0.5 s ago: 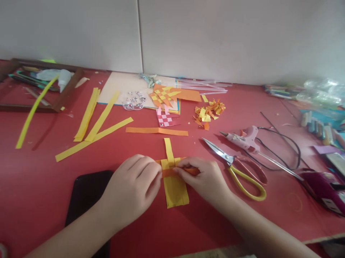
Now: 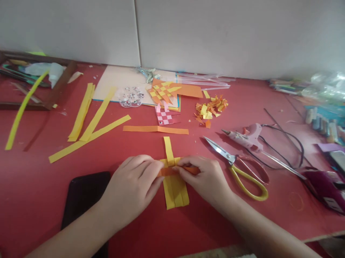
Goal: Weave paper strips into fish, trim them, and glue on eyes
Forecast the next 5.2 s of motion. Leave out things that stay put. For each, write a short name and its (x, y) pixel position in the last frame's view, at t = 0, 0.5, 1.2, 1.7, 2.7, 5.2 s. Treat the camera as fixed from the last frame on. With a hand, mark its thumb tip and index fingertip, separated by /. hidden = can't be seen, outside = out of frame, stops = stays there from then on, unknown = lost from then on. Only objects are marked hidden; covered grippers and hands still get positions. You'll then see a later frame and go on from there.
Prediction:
orange paper strip: (168, 171) (169, 170) (170, 170) (169, 171) (169, 170) (167, 202)
pink hot glue gun: (247, 138) (247, 138) (247, 138) (247, 138) (247, 138) (254, 132)
left hand: (159, 174)/(162, 168) (162, 174)/(163, 173) (164, 177)/(166, 172) (162, 175)/(160, 174) (162, 175)/(164, 171) (167, 193)/(167, 185)
right hand: (178, 166)/(177, 169) (179, 166)/(177, 169) (178, 167)/(177, 168) (177, 167)/(177, 165) (180, 165)/(180, 165) (252, 127)/(238, 128)

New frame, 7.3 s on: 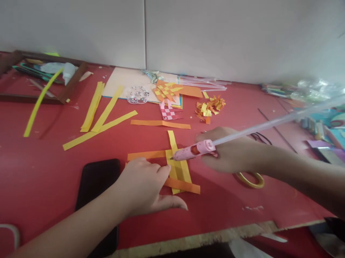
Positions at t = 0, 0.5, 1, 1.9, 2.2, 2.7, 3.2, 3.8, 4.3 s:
orange paper strip: (169, 182) (169, 182) (168, 168) (177, 171) (182, 177) (181, 170) (180, 169) (176, 157) (171, 158)
pink hot glue gun: (195, 150) (225, 130) (234, 131) (248, 133) stops
left hand: (187, 208)/(161, 179) (188, 206)/(163, 175) (163, 172)/(175, 163) (183, 179)/(179, 163) (184, 179)/(176, 176) (177, 167)/(176, 171) (173, 168)/(175, 171) (168, 163)/(167, 160) (167, 165)/(167, 157)
right hand: (208, 153)/(206, 158) (229, 137)/(233, 141) unknown

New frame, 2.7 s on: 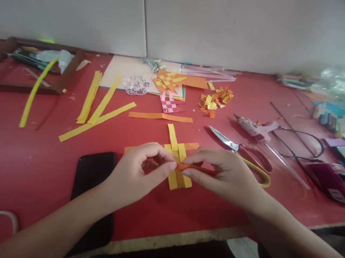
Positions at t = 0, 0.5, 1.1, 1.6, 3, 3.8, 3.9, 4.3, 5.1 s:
orange paper strip: (179, 166) (178, 165) (175, 152) (169, 153) (170, 153) (173, 155) stops
left hand: (174, 163)/(173, 167) (171, 163)/(173, 167) (166, 158)/(164, 155) (165, 160)/(164, 151) (163, 159)/(166, 159) (163, 159)/(167, 158) (164, 160)/(167, 156) (164, 159)/(168, 157) (165, 159)/(169, 151)
right hand: (184, 168)/(181, 166) (185, 162)/(181, 160) (184, 151)/(180, 153) (176, 151)/(173, 152) (176, 153)/(170, 154) (185, 151)/(182, 152) (185, 150)/(182, 153) (183, 150)/(180, 151) (181, 151)/(180, 154)

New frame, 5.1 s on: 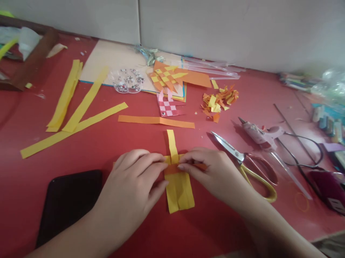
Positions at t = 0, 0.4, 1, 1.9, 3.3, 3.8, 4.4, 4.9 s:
left hand: (164, 175)/(168, 165) (163, 175)/(168, 173) (166, 176)/(166, 175) (167, 183)/(170, 169) (163, 179)/(169, 164) (169, 185)/(166, 181) (170, 192)/(169, 183) (159, 181)/(168, 176)
right hand: (181, 163)/(180, 167) (180, 162)/(178, 167) (182, 163)/(183, 166) (179, 165)/(182, 168) (180, 181)/(172, 181) (183, 184)/(170, 174) (185, 182)/(170, 174) (180, 171)/(175, 169)

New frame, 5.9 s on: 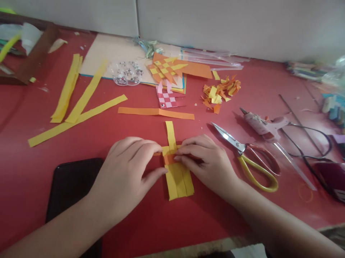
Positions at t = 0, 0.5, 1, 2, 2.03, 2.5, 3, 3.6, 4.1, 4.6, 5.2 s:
left hand: (164, 166)/(161, 152) (162, 164)/(163, 156) (161, 165)/(162, 154) (165, 172)/(161, 165) (165, 171)/(161, 164) (164, 178)/(166, 165) (168, 184)/(169, 166) (168, 197)/(169, 165) (169, 198)/(168, 166) (174, 198)/(168, 165) (174, 200)/(167, 167)
right hand: (179, 153)/(176, 154) (178, 164)/(168, 163) (179, 166)/(166, 165) (178, 166)/(166, 164) (179, 167)/(167, 164) (180, 168)/(167, 165) (187, 166)/(177, 163) (191, 164)/(179, 164) (192, 163)/(180, 164) (202, 162)/(193, 156) (204, 154)/(193, 151)

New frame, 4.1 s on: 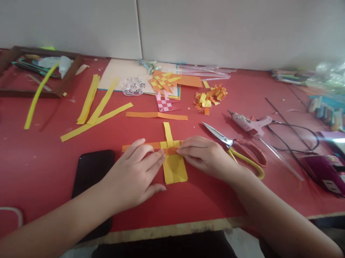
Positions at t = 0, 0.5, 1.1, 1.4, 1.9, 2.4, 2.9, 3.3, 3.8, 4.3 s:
orange paper strip: (170, 151) (171, 151) (171, 151) (170, 150) (162, 150) (161, 149) (164, 151) (165, 149) (168, 150) (168, 151)
left hand: (166, 182)/(166, 157) (170, 181)/(165, 156) (170, 182)/(165, 158) (172, 177)/(164, 157) (168, 163)/(159, 137) (157, 153)/(161, 147) (160, 157)/(161, 149) (163, 158)/(161, 147) (161, 158)/(162, 132) (161, 155)/(165, 132)
right hand: (185, 154)/(176, 155) (194, 154)/(186, 149) (194, 146)/(186, 145) (181, 146)/(179, 132) (174, 156)/(167, 152) (178, 156)/(166, 153) (172, 157)/(166, 147) (171, 157)/(167, 142) (177, 155)/(173, 132) (178, 155)/(173, 128)

